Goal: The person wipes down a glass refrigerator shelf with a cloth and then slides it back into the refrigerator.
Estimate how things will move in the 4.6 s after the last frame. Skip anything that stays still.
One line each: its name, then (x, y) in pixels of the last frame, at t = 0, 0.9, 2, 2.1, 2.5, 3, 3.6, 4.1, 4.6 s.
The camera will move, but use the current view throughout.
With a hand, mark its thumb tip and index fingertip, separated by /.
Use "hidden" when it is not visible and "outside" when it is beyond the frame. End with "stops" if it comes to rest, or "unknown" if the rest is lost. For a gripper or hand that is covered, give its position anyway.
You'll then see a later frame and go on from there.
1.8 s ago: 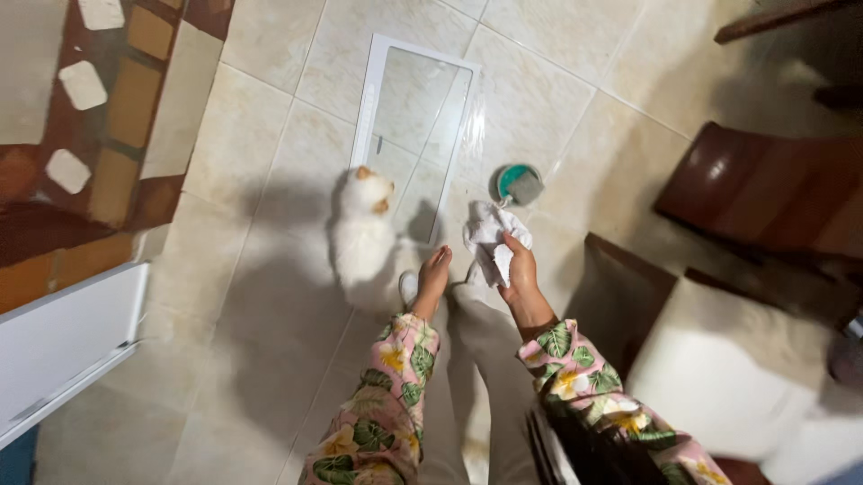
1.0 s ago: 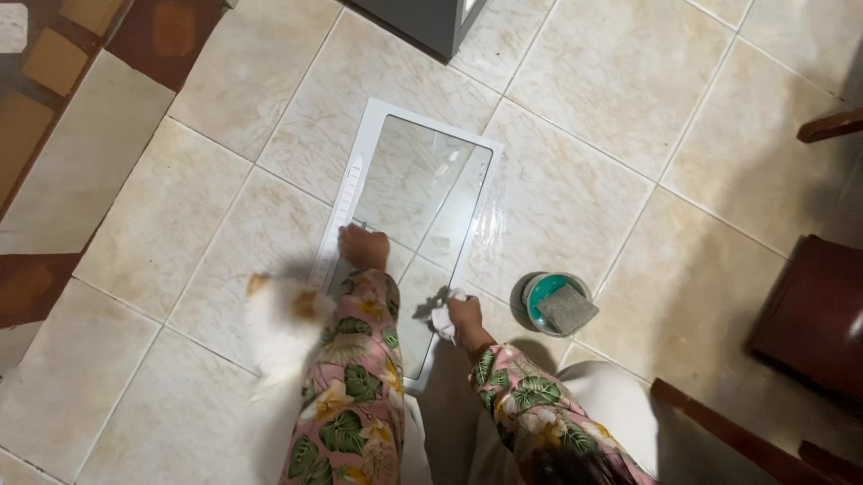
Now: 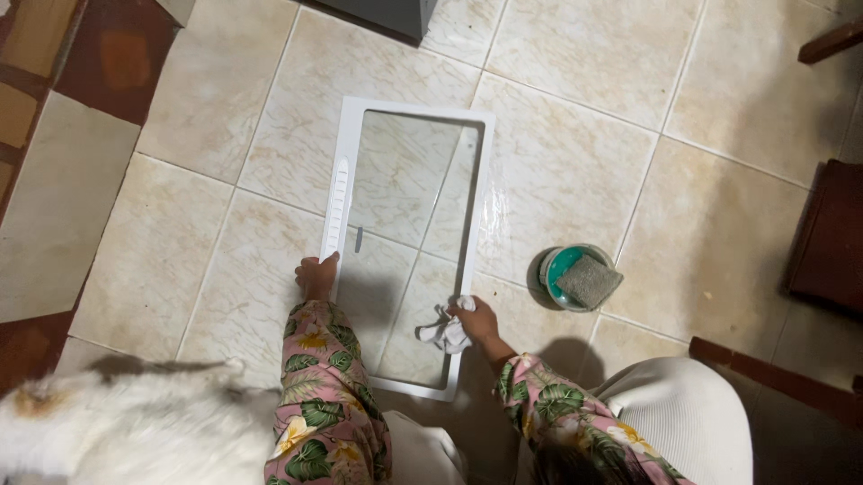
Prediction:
white-framed glass refrigerator shelf: (405, 245) (402, 235) (841, 455) outside outside outside outside outside outside
white cleaning cloth: (448, 330) (474, 307) outside outside outside outside outside outside outside
left hand: (339, 253)/(315, 263) (323, 234)/(327, 246) (698, 245)/(627, 221) (765, 283)/(702, 253) outside/(857, 413) outside/(819, 408) (842, 433)/(791, 372) outside/(811, 392) outside/(845, 433)
right hand: (444, 311)/(456, 303) (461, 282)/(450, 272) outside outside outside outside outside outside outside

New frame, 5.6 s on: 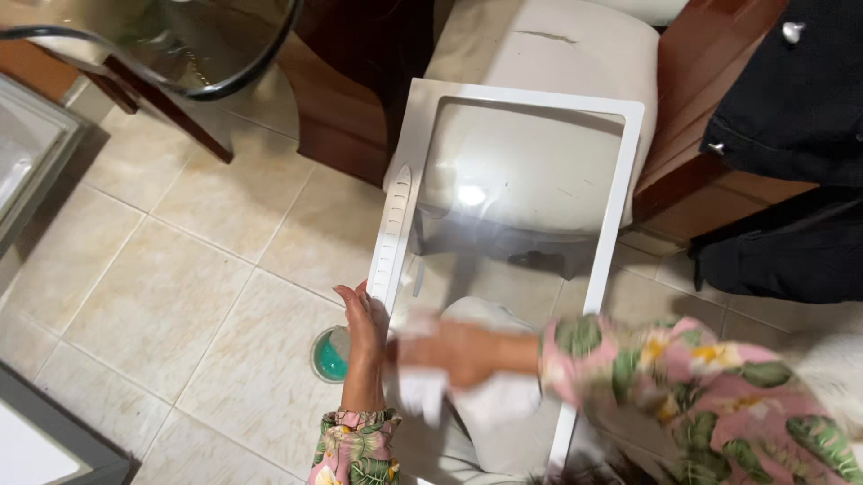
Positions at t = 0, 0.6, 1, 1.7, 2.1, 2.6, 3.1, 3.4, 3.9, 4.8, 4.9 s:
white-framed glass refrigerator shelf: (492, 290) (474, 285) (475, 266) (465, 273) (470, 272) (471, 280) (473, 296) (479, 288) (472, 278) (488, 280) (494, 283)
white cleaning cloth: (461, 377) (521, 168) (470, 326) (569, 199) (490, 286) (464, 284) (420, 437) outside (542, 266) (463, 406) (455, 327)
left hand: (334, 290)/(376, 279) (340, 293)/(358, 282) (356, 286)/(331, 273) (349, 274)/(354, 284) (351, 284)/(339, 274) (319, 288)/(361, 279) (329, 289)/(362, 279) (335, 282)/(363, 269) (342, 285)/(370, 275) (353, 271)/(359, 264) (352, 278)/(372, 269)
right hand: (446, 381)/(390, 359) (518, 179)/(502, 124) (477, 351)/(439, 296) (551, 187)/(547, 138) (474, 321)/(455, 264) (452, 274)/(426, 240) (400, 456)/(371, 414) outside (529, 287)/(525, 222) (428, 408)/(390, 381) (432, 338)/(392, 295)

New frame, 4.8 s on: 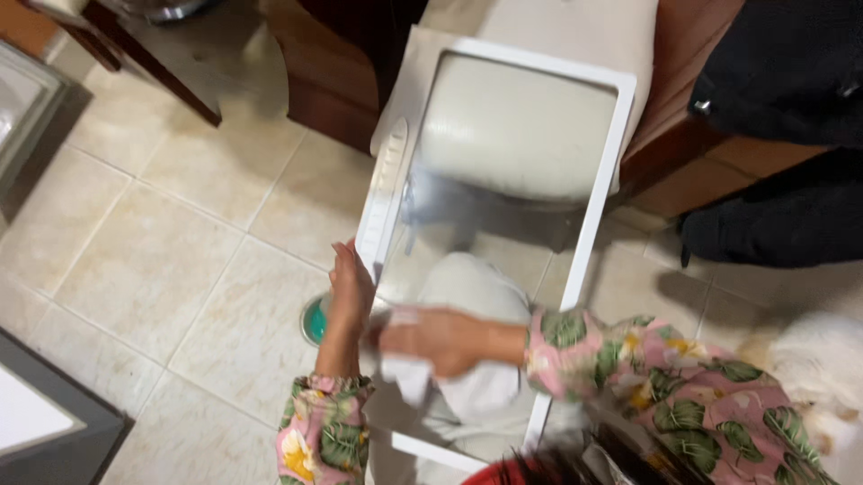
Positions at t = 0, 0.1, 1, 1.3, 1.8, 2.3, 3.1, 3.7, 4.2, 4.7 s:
white-framed glass refrigerator shelf: (475, 249) (481, 253) (493, 262) (481, 258) (480, 251) (462, 250) (475, 245) stops
white cleaning cloth: (445, 369) (439, 293) (442, 369) (454, 319) (478, 129) (554, 151) (545, 279) (475, 254) (357, 421) (368, 383)
left hand: (339, 236)/(347, 231) (339, 242)/(360, 236) (336, 256)/(379, 243) (339, 253)/(370, 240) (349, 251)/(367, 241) (345, 255)/(337, 241) (308, 325)/(308, 328) (290, 408)/(310, 393) (296, 411)/(314, 392) (297, 406)/(318, 389)
right hand: (411, 370)/(375, 344) (416, 303)/(378, 261) (415, 375)/(370, 326) (434, 322)/(390, 284) (447, 124)/(446, 59) (546, 131)/(592, 75) (526, 276)/(565, 223) (432, 251)/(435, 194) (334, 440)/(298, 404) (341, 378)/(303, 351)

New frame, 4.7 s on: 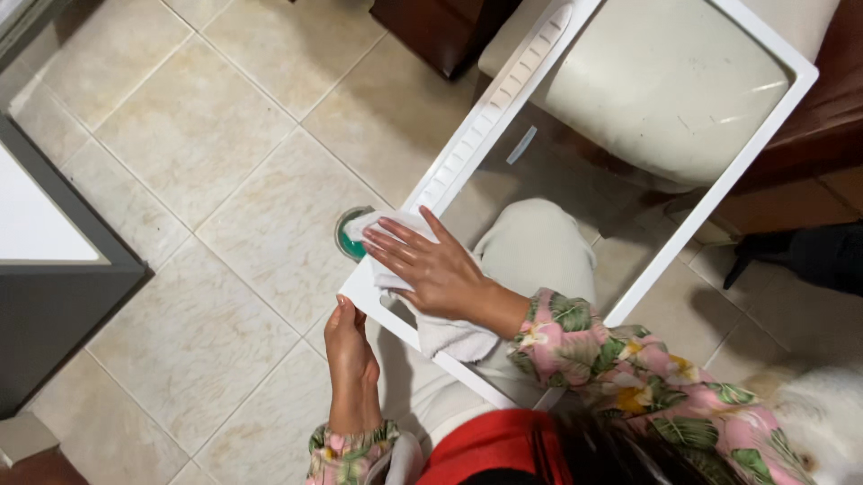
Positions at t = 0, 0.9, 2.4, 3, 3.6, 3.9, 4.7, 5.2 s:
white-framed glass refrigerator shelf: (573, 182) (576, 173) (602, 157) (602, 157) (575, 176) (575, 172) (554, 194) (566, 169)
white cleaning cloth: (421, 290) (399, 317) (619, 203) (604, 170) (603, 81) (452, 295) outside (449, 269)
left hand: (341, 293)/(360, 285) (329, 290)/(358, 276) (426, 158)/(499, 117) (514, 192)/(593, 165) (369, 286)/(376, 313) (369, 281)/(379, 316) (374, 284)/(376, 314) (381, 268)/(390, 304)
right hand: (395, 277)/(366, 240) (385, 356)/(361, 315) (609, 221)/(603, 190) (596, 191)/(606, 160) (563, 135)/(579, 84) (451, 332)/(436, 289) (581, 7)/outside (452, 313)/(436, 265)

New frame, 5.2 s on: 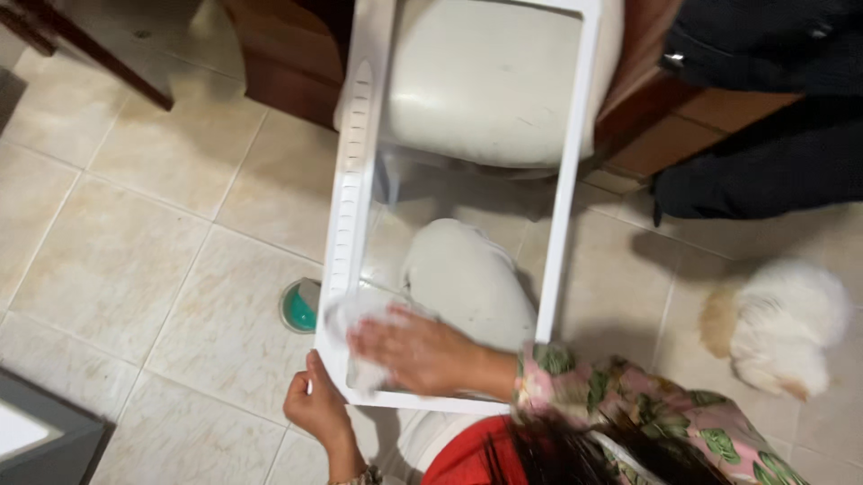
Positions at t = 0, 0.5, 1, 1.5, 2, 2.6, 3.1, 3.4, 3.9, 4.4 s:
white-framed glass refrigerator shelf: (452, 195) (446, 197) (448, 193) (445, 190) (446, 202) (446, 207) (450, 204) (451, 203) (419, 250) (401, 235)
white cleaning cloth: (367, 337) (430, 189) (544, 83) (490, 314) (342, 363) (502, 345) (565, 166) (559, 175) (506, 60) (390, 101)
left hand: (309, 355)/(330, 386) (308, 356)/(326, 396) (308, 353)/(319, 394) (304, 347)/(315, 390) (303, 356)/(318, 385) (302, 351)/(313, 386) (304, 352)/(309, 399) (295, 339)/(296, 386) (273, 360)/(291, 345) (375, 294)/(385, 316)
right hand: (384, 378)/(352, 339) (423, 232)/(413, 188) (518, 126)/(526, 77) (477, 362)/(467, 316) (357, 420)/(331, 384) (500, 389)/(479, 353) (560, 185)/(580, 155) (557, 165)/(563, 143) (500, 107)/outside (402, 148)/(446, 36)

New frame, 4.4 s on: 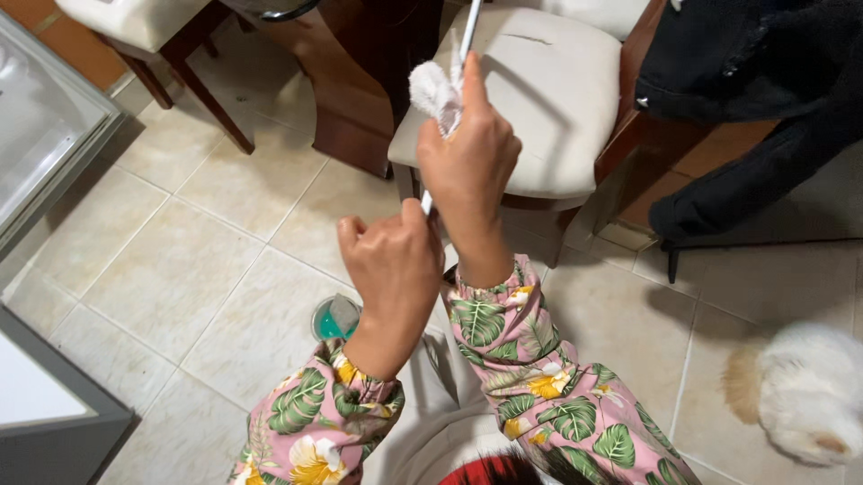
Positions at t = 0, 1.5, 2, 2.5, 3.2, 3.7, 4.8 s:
white-framed glass refrigerator shelf: (431, 202) (432, 291) (436, 288) (442, 294) (451, 288) stops
white cleaning cloth: (436, 92) (531, 366) (589, 194) (523, 160) (389, 284) (412, 249) (486, 258)
left hand: (410, 221)/(415, 240) (351, 240)/(340, 267) (357, 247)/(352, 274) (356, 252)/(355, 279) (342, 267)/(363, 280) (358, 260)/(355, 283) (356, 263)/(357, 287)
right hand: (440, 124)/(474, 53) (525, 347)/(523, 333) (559, 220)/(582, 192) (480, 171)/(480, 139) (368, 320)/(352, 291) (387, 288)/(372, 248) (464, 296)/(448, 255)

